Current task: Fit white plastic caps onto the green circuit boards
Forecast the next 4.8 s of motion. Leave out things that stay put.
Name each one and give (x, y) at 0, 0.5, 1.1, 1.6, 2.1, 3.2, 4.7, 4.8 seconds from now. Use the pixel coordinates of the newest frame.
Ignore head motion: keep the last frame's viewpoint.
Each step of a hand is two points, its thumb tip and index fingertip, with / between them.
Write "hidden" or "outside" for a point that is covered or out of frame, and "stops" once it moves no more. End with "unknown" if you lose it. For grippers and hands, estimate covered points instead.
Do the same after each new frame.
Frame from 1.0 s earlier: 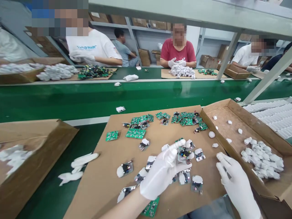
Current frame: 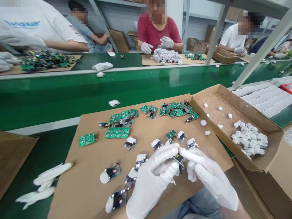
green circuit board with white piece: (179, 161) (179, 163) (181, 166) (176, 165) (183, 170) (186, 179) (185, 186) (185, 188)
left hand: (177, 162)/(178, 153) (182, 166)/(177, 147) (186, 172)/(182, 157) (182, 164)/(179, 151) (186, 172)/(184, 151) (190, 185)/(198, 179) (185, 185)/(185, 198) (185, 184)/(186, 199)
right hand: (197, 169)/(181, 151) (190, 165)/(190, 157) (184, 165)/(187, 169) (201, 199)/(184, 160) (192, 180)/(187, 157) (190, 174)/(181, 172) outside/(174, 170) (171, 212)/(175, 174)

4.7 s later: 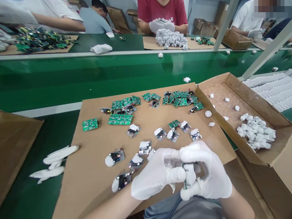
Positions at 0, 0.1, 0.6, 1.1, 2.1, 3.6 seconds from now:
green circuit board with white piece: (189, 175) (188, 176) (183, 168) (208, 160) (210, 143) (210, 143)
green circuit board: (193, 110) (193, 110) (193, 110) (193, 110) (185, 127) (185, 142)
left hand: (190, 176)/(189, 187) (190, 175)/(189, 187) (183, 164)/(192, 160) (192, 167)/(197, 146) (193, 125)/(191, 120) (184, 148)/(184, 139)
right hand: (173, 206)/(179, 160) (175, 199)/(180, 164) (166, 209)/(191, 149) (200, 157)/(202, 137) (217, 149)/(217, 135) (198, 153)/(191, 152)

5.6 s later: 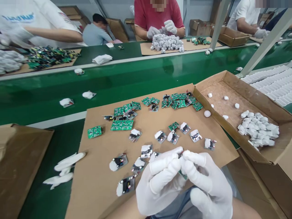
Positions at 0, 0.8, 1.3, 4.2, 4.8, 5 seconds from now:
green circuit board: (182, 167) (181, 161) (179, 166) hidden (184, 161) (183, 161)
white plastic cap: (237, 105) (237, 105) (237, 105) (237, 104) (188, 156) (186, 157)
left hand: (179, 167)/(174, 160) (192, 173)/(186, 145) (196, 179)/(187, 150) unknown
right hand: (195, 203)/(189, 166) (183, 181)/(178, 160) (177, 167)/(160, 162) (231, 101)/(232, 99) (200, 158)/(193, 152) (196, 159)/(191, 151)

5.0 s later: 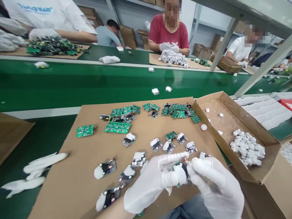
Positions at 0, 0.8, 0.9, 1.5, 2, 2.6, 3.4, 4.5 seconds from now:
green circuit board: (182, 173) (177, 195) (177, 196) (178, 203) hidden hidden hidden hidden
left hand: (186, 177)/(189, 160) (194, 196)/(193, 189) (194, 203)/(192, 194) (195, 215)/(191, 204) (215, 214)/(208, 214) outside (210, 194)/(197, 203) unknown
right hand: (195, 171)/(194, 161) (200, 192)/(193, 177) (194, 196)/(186, 181) (193, 195)/(180, 188) unknown

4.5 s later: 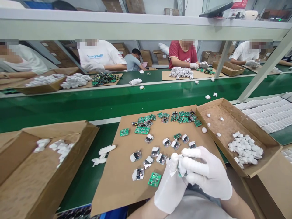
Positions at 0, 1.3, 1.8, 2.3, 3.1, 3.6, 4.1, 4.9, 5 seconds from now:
green circuit board: (181, 167) (172, 104) (174, 103) (181, 103) stops
green circuit board with white piece: (185, 137) (185, 137) (185, 137) (185, 139) (190, 157) (189, 160) (187, 162) (186, 164) (185, 164)
white plastic cap: (182, 167) (173, 103) (176, 103) (182, 103) stops
white plastic cap: (222, 119) (222, 119) (222, 119) (221, 121) (197, 146) (196, 160) (194, 162) (192, 165) (191, 165)
right hand: (187, 178)/(174, 165) (214, 156)/(215, 139) (228, 128)/(227, 121) (220, 116)/(219, 115) (198, 151)/(198, 143) (195, 162)/(196, 149) (197, 169)/(192, 151) (196, 166)/(190, 157) (191, 165)/(186, 160)

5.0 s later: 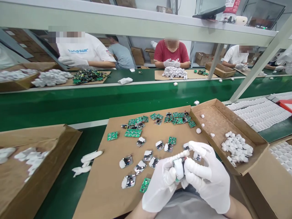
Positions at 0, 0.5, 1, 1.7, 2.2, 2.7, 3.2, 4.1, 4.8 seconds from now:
green circuit board with white piece: (180, 169) (184, 172) (186, 173) (190, 174) (188, 173) (190, 167) (193, 167) (191, 164) (179, 126)
white plastic cap: (186, 169) (188, 172) (190, 176) (195, 177) (190, 174) (191, 167) (195, 167) (192, 165) (180, 126)
left hand: (178, 171)/(189, 168) (186, 169)/(198, 159) (189, 173)/(200, 164) (192, 174)/(201, 169) (186, 173)/(191, 182) (191, 162)/(186, 179) (190, 163)/(188, 175) (185, 169)/(193, 154) (176, 119)/(179, 116)
right hand: (186, 170)/(181, 165) (187, 170)/(183, 167) (190, 179)/(192, 172) (196, 190)/(193, 166) (197, 177)/(189, 176) (201, 170)/(189, 160) (210, 188)/(189, 161) (193, 183)/(199, 149) (216, 159)/(217, 140)

